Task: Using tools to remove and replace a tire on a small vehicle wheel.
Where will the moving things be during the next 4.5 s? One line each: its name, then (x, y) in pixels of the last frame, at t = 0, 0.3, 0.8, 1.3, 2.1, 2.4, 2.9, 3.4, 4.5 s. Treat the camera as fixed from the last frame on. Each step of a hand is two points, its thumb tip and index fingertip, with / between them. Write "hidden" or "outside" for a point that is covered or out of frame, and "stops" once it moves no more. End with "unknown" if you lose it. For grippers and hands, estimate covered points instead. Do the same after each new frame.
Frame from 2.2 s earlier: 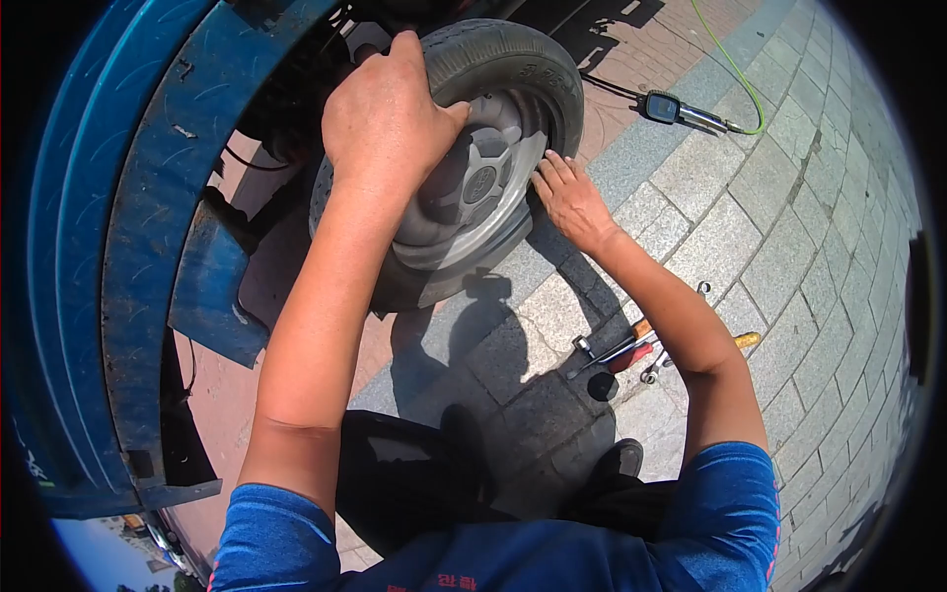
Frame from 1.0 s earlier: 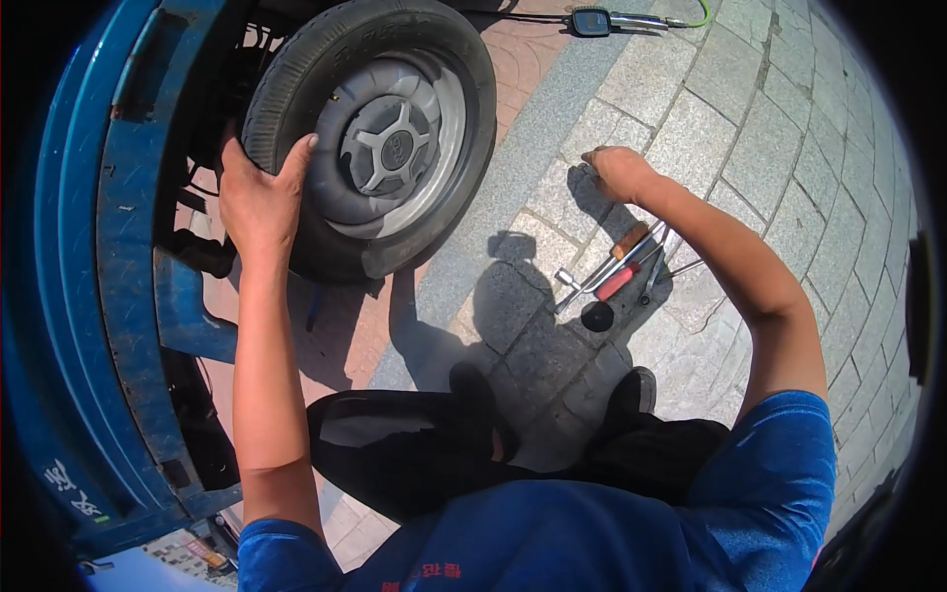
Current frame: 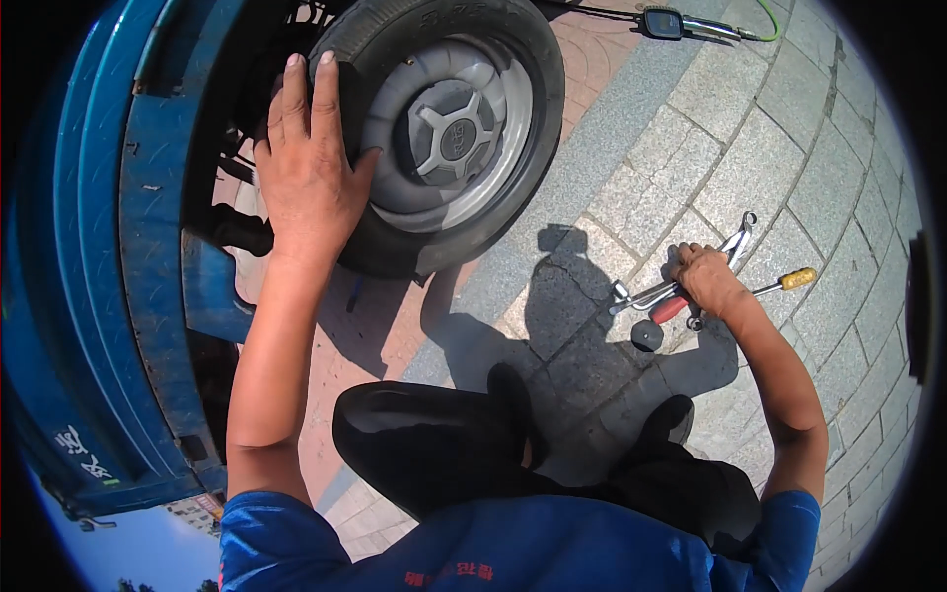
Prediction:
small wheel with black tire and silver rim: (436, 133) (428, 118) (444, 65) (443, 125) (441, 124) (444, 123) (434, 125) (437, 123) (462, 106)
metal pry tool with orange handle: (660, 287) (660, 267) (533, 280) (501, 318) (430, 257) (433, 242) (425, 219) (408, 240) (312, 280)
left hand: (361, 151)/(333, 55) (367, 152)/(317, 63) (371, 155)/(329, 66) (353, 242)/(391, 221) (313, 233)/(336, 226) (313, 233)/(332, 230) (316, 255)/(326, 242) (312, 245)/(317, 236) (300, 138)/(345, 43)
right hand: (688, 281)/(684, 277) (687, 294)/(689, 282) (536, 331)/(542, 314) (488, 393)/(509, 360) (462, 294)/(454, 280) (478, 289)/(466, 268) (474, 252)/(460, 235) (442, 306)/(441, 273) (269, 357)/(301, 340)

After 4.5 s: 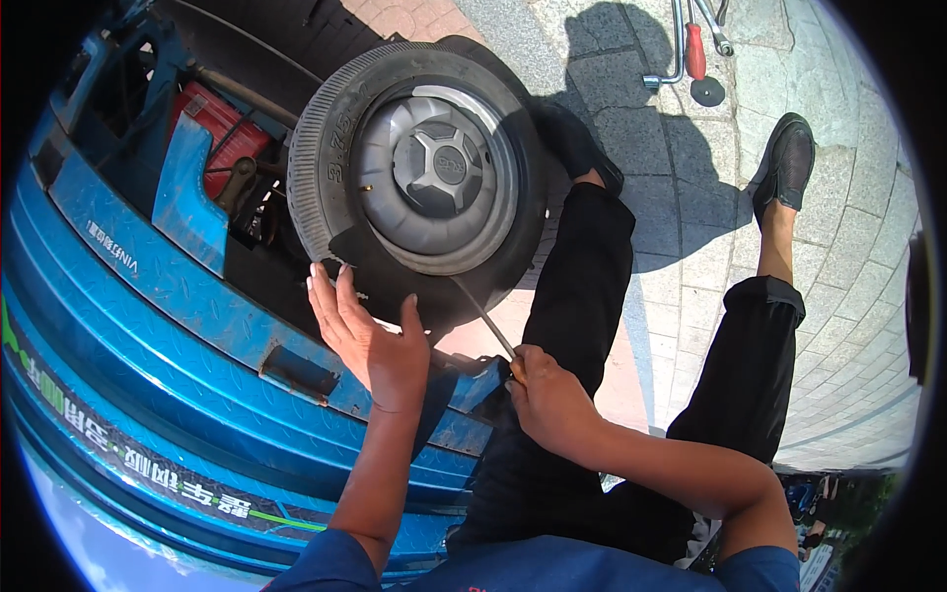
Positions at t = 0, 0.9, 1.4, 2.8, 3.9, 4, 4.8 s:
small wheel with black tire and silver rim: (423, 178) (422, 158) (418, 156) (412, 157) (399, 170) (399, 174) (419, 167)
metal pry tool with orange handle: (493, 329) (464, 327) (470, 326) (454, 167) (421, 120) (415, 117) (368, 54)
left hand: (400, 301)/(346, 265) (411, 246)/(339, 232) (421, 237)/(334, 229) (373, 198)/(295, 162) (361, 206)/(276, 170) (360, 205)/(277, 170) (336, 149)/(275, 151)
right hand: (515, 386)/(521, 360) (462, 368)/(475, 356) (476, 383)/(491, 358) (473, 193)/(494, 193) (485, 129)/(439, 109) (479, 118)/(433, 101) (388, 17)/outside

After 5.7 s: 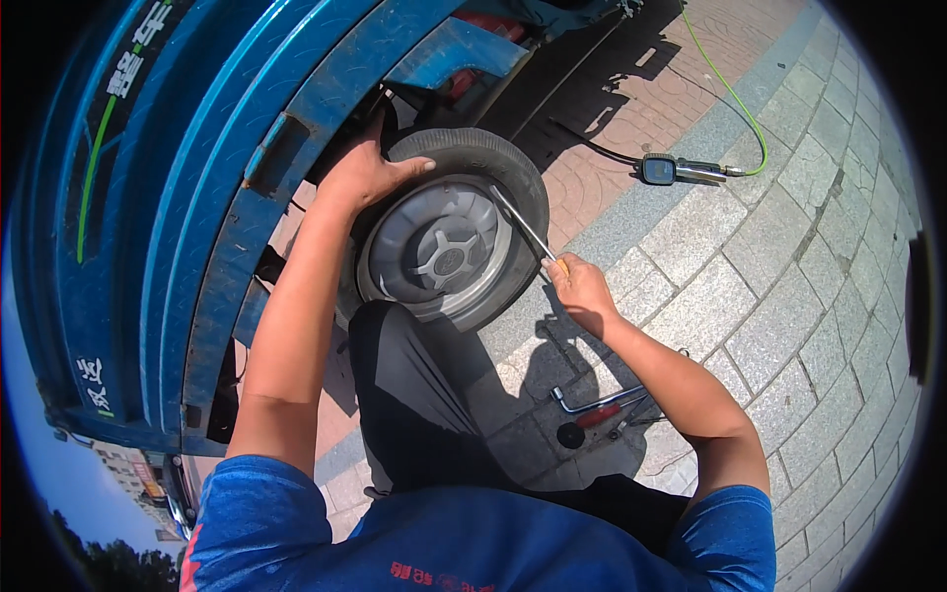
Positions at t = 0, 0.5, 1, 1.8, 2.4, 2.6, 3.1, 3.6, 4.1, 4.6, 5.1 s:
small wheel with black tire and silver rim: (441, 237) (432, 233) (432, 236) (453, 231) (446, 231) (445, 231) (444, 232) (421, 237) (446, 246) (437, 248) (435, 245)
metal pry tool with orange handle: (531, 235) (521, 262) (500, 263) (545, 255) (565, 244) (585, 228) (594, 223) (584, 234) (599, 223) (616, 217) (618, 202)
left hand: (429, 167)/(392, 111) (437, 174)/(388, 127) (440, 168)/(395, 129) (461, 149)/(413, 107) (453, 161)/(423, 134) (452, 160)/(421, 134) (459, 167)/(426, 151) (404, 220)/(348, 194) (389, 305)/(367, 302) (392, 298)/(355, 285) (380, 286)/(376, 280)
right hand: (547, 263)/(557, 272) (525, 298)/(529, 299) (484, 277)/(479, 292) (538, 276)/(552, 267) (577, 274)/(587, 258) (600, 254)/(604, 236) (615, 233)/(622, 226) (604, 254)/(614, 251) (623, 236)/(627, 237) (647, 217)/(657, 224) (641, 196)/(651, 195)

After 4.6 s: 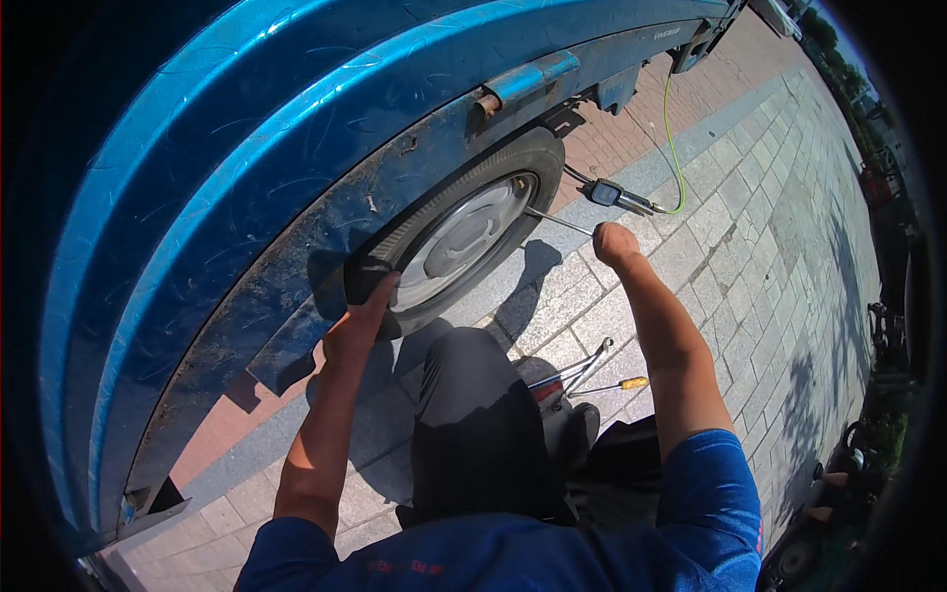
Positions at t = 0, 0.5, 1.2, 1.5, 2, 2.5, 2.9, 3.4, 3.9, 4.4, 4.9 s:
metal pry tool with orange handle: (568, 226) (572, 213) (567, 186) (562, 223) (573, 227) (579, 182) (552, 217) (567, 244) (600, 271) (524, 236) (495, 236)
left hand: (395, 281)/(331, 258) (397, 268)/(363, 255) (396, 262)/(340, 251) (400, 261)/(355, 275) (407, 256)/(365, 271) (400, 263)/(351, 266) (393, 262)/(337, 241) (402, 269)/(339, 252) (403, 267)/(360, 248) (402, 258)/(345, 249) (411, 260)/(361, 256)
right hand: (599, 235)/(603, 241) (595, 216)/(602, 216) (588, 175)/(593, 173) (592, 229)/(593, 232) (593, 241)/(595, 239) (601, 167)/(598, 166) (572, 257)/(574, 259) (589, 269)/(589, 263) (616, 308)/(618, 283) (538, 241)/(541, 230) (522, 244)/(522, 234)

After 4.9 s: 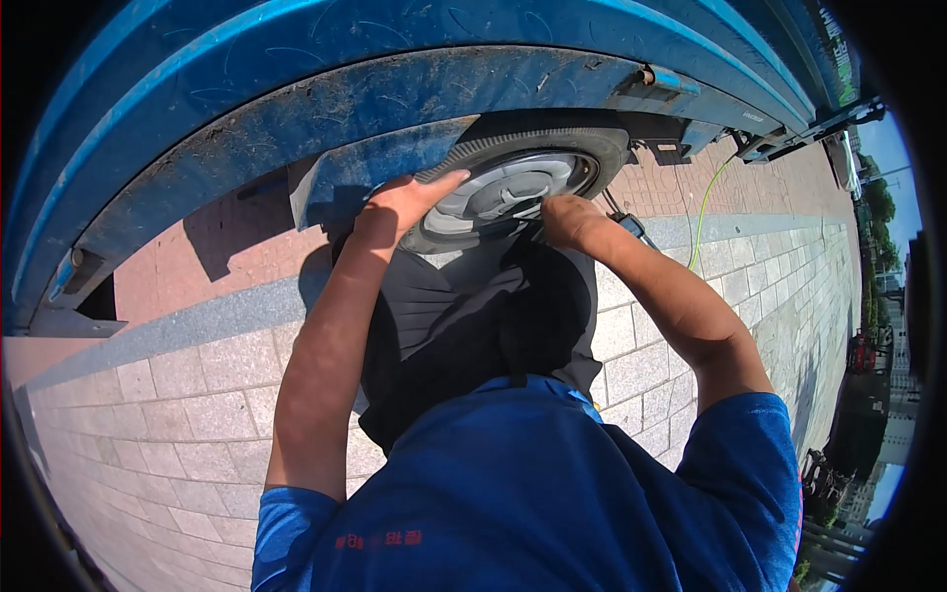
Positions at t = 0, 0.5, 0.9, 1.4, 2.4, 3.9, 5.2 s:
small wheel with black tire and silver rim: (506, 189) (507, 189) (508, 189) (504, 191) (512, 190) (485, 189) (529, 182)
metal pry tool with orange handle: (533, 209) (537, 191) (555, 210) (525, 223) (532, 257) (562, 240) (568, 227)
left hand: (472, 180)/(418, 164) (477, 174)/(435, 157) (481, 178)/(437, 167) (477, 175)/(439, 176) (420, 196)/(413, 154) (376, 215)/(361, 202) (508, 130)/(465, 62)
right hand: (554, 225)/(556, 218) (564, 211)/(566, 208) (576, 212)/(581, 215) (551, 234)/(552, 233) (547, 281)/(553, 283) (574, 250)/(573, 248) (589, 248)/(589, 243)

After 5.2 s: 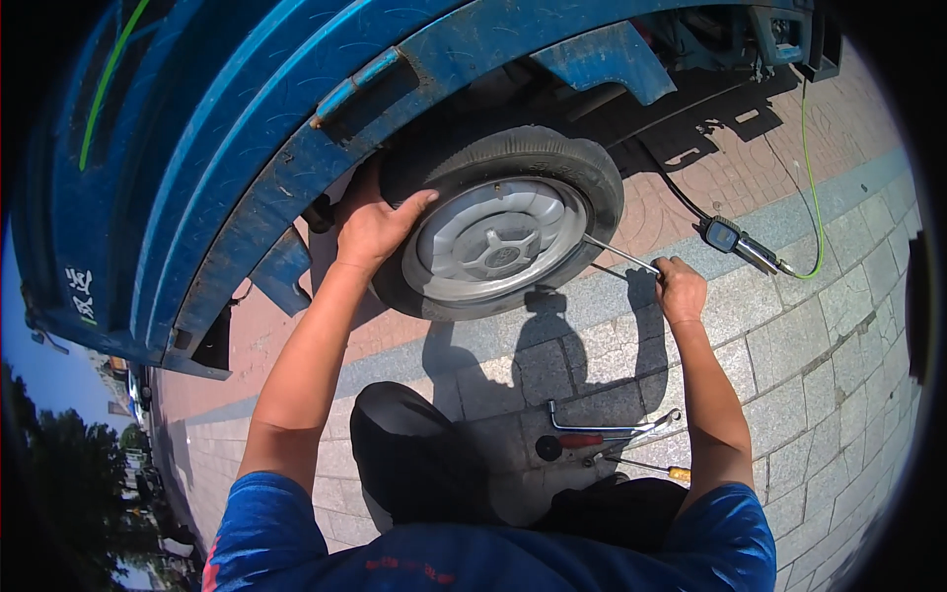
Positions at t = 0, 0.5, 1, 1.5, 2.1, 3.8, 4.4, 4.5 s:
metal pry tool with orange handle: (627, 258) (621, 258) (609, 275) (579, 303) (543, 329) (518, 342) (568, 323) (573, 308)
left hand: (431, 193)/(377, 154) (573, 173)/(546, 122) (577, 186)/(576, 150) (401, 310)/(376, 305) (427, 291)/(410, 271) (449, 304)/(433, 283) (432, 289)/(413, 259) (434, 292)/(413, 261)
right hand: (661, 275)/(659, 270) (656, 277)/(656, 271) (636, 296)/(638, 293) (575, 335)/(574, 333) (527, 356)/(536, 348) (515, 383)/(527, 366) (593, 326)/(589, 316) (596, 328)/(591, 314)

